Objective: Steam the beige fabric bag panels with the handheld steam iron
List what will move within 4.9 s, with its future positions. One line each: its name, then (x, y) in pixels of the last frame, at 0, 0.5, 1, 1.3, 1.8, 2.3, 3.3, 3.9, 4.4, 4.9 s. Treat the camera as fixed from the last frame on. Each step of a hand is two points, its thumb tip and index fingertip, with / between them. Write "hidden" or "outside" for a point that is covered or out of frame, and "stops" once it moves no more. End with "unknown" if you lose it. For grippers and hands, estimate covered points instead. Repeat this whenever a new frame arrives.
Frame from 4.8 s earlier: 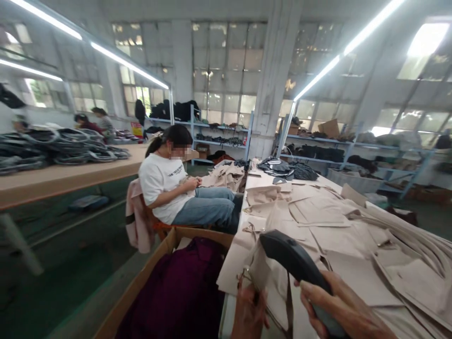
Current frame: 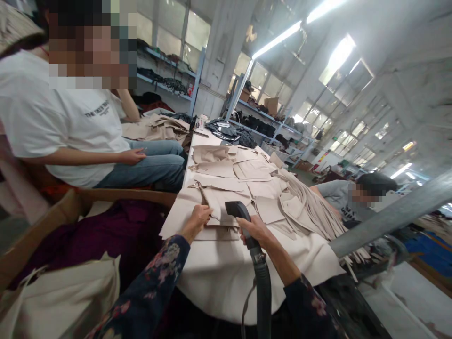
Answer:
black handheld steam iron with hose: (240, 213) (239, 222) (239, 245) (237, 222) (227, 210) (224, 208) (230, 202) (246, 206) (264, 220) (286, 227)
beige fabric bag panel: hidden (222, 207) (223, 215) (227, 234) (224, 233) (222, 231) (230, 236) (235, 235) (240, 233) (251, 231)
right hand: (236, 221)/(240, 230) (235, 229)/(240, 240) (237, 256)/(242, 264) (235, 228)/(239, 237) (225, 215)/(229, 226) (222, 217)/(227, 227) (228, 208)/(233, 214) (245, 211)/(247, 217) (263, 226)/(264, 234) (288, 240)/(291, 254)

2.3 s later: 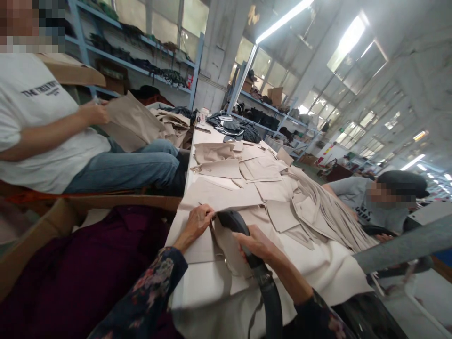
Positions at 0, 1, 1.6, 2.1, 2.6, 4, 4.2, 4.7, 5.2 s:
black handheld steam iron with hose: (235, 223) (241, 214) (260, 218) (284, 238) (317, 251) (348, 301) (330, 297) (285, 264) (294, 245)
beige fabric bag panel: (232, 247) (242, 253) (248, 252) (253, 247) (269, 250) (230, 227) (236, 233) (224, 224) (224, 228)
left hand: (212, 212)/(214, 217) (216, 235)/(221, 233) (218, 231)/(219, 234) (228, 206)/(227, 211) (253, 222)/(253, 215) (238, 270)/(241, 273) (256, 277)/(255, 277) (240, 271)/(250, 261) (240, 271)/(249, 261)
right hand: (233, 234)/(239, 247) (240, 222)/(245, 229) (259, 225)/(263, 232) (285, 247)/(285, 254) (323, 271)/(326, 287) (359, 329)/outside (338, 322)/outside (287, 279)/(295, 296) (292, 257)/(299, 270)

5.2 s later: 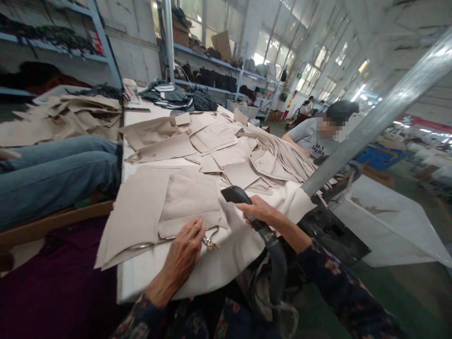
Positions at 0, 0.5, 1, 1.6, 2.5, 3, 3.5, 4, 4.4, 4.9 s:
black handheld steam iron with hose: (239, 198) (238, 207) (201, 222) (170, 227) (212, 255) (250, 212) (246, 221) (236, 223) (205, 214) (198, 196)
beige fabric bag panel: (169, 207) (167, 207) (172, 200) (147, 199) (176, 206) (182, 209) (154, 228) (78, 261) outside outside
beige fabric bag panel: (145, 201) (145, 201) (145, 201) (145, 201) (145, 201) (145, 201) (145, 201) (145, 201) (157, 210) (155, 206)
left hand: (196, 238)/(207, 226) (197, 238)/(208, 229) (157, 210)/(149, 218) (152, 210)/(148, 219) (162, 212)/(157, 222) (174, 223)/(176, 218) (117, 233)/(125, 234) unknown
right hand: (238, 208)/(245, 217) (237, 218)/(244, 227) (206, 240)/(213, 245) (178, 244)/(189, 246) (225, 282)/(229, 276) (251, 227)/(260, 239) (248, 238)/(260, 251) (239, 238)/(248, 247) (207, 230)/(216, 237) (197, 208)/(206, 214)

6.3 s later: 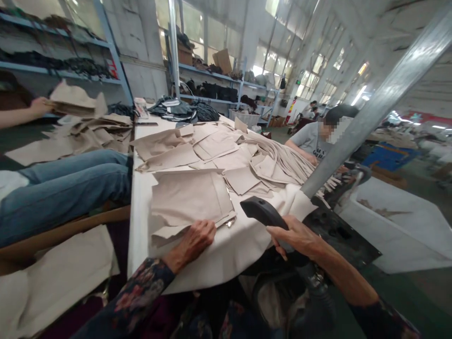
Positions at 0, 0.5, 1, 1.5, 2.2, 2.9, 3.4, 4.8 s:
black handheld steam iron with hose: (265, 213) (228, 222) (244, 208) (224, 200) (217, 163) (253, 194) (236, 175) (251, 218)
beige fabric bag panel: (189, 201) (186, 202) (183, 203) (184, 202) (188, 206) (200, 197) (217, 235) (192, 222)
left hand: (210, 232)/(212, 234) (206, 232)/(210, 232) (206, 230)/(215, 221) (207, 230)/(214, 224) (207, 232)/(217, 224) (202, 176)/(201, 178) (216, 193)/(216, 193) (197, 217)/(197, 222)
right hand: (265, 227)/(275, 242) (228, 233)/(236, 240) (245, 220)/(253, 230) (223, 210)/(229, 217) (214, 167)/(219, 171) (254, 204)/(259, 211) (234, 191)/(240, 200) (253, 232)/(260, 241)

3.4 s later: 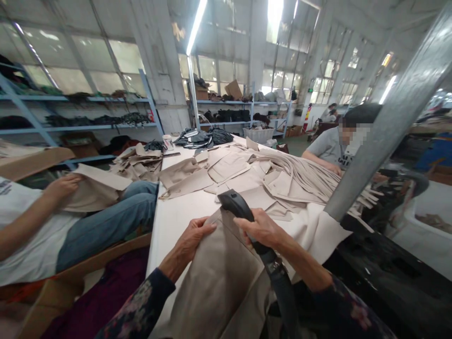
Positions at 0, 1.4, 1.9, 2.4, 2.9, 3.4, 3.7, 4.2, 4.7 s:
black handheld steam iron with hose: (238, 205) (260, 253) (239, 233) (228, 234) (227, 230) (230, 230) (236, 220) (231, 222) (224, 242)
beige fabric bag panel: (219, 278) (200, 255) (196, 249) (200, 248) (198, 250) (199, 249) (201, 252) (203, 249) (202, 290)
left hand: (220, 226)/(222, 224) (205, 249)/(207, 254) (211, 250)/(216, 248) (218, 259)/(221, 263) (216, 259)/(221, 263) (216, 259)/(222, 263) (207, 214)/(210, 215) (207, 211)/(206, 209) (200, 237)/(204, 238)
right hand: (237, 223)/(244, 234) (262, 272)/(272, 285) (239, 246)/(246, 257) (232, 249)/(242, 259) (229, 241)/(237, 250) (230, 241)/(238, 247) (237, 231)/(244, 239) (233, 234)/(239, 241) (225, 260)/(230, 267)

